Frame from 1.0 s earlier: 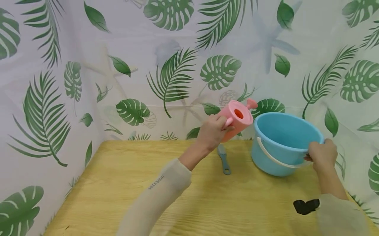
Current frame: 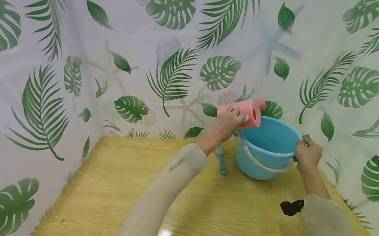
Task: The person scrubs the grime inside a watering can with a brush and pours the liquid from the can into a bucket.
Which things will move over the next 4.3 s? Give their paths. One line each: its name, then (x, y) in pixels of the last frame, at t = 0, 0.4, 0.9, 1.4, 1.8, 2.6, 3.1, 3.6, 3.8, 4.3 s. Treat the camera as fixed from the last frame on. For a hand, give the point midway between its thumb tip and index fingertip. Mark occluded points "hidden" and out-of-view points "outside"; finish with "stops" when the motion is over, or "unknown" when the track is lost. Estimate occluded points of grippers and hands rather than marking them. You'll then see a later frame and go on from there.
pink watering can: (241, 115) (244, 116) (245, 118) (244, 117) (246, 117) (249, 116) (251, 116) stops
left hand: (242, 120) (246, 122) (246, 123) (248, 124) (249, 124) (250, 124) (251, 125) stops

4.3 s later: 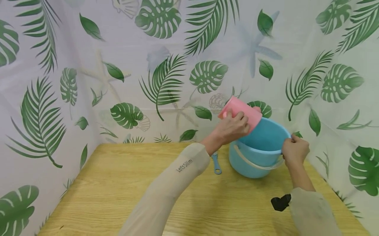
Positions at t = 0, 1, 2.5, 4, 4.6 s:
pink watering can: (241, 115) (246, 115) (255, 114) (254, 116) (255, 119)

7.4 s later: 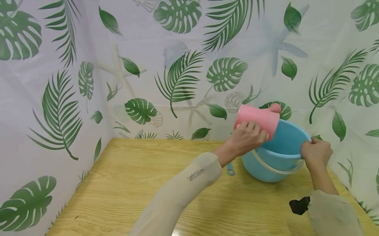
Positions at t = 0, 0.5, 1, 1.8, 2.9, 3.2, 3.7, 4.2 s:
pink watering can: (258, 121) (249, 122) (234, 124) (223, 133) (170, 148) (161, 150) (156, 152) (155, 153)
left hand: (257, 133) (249, 136) (243, 135) (226, 141) (176, 150) (169, 150) (164, 152) (163, 154)

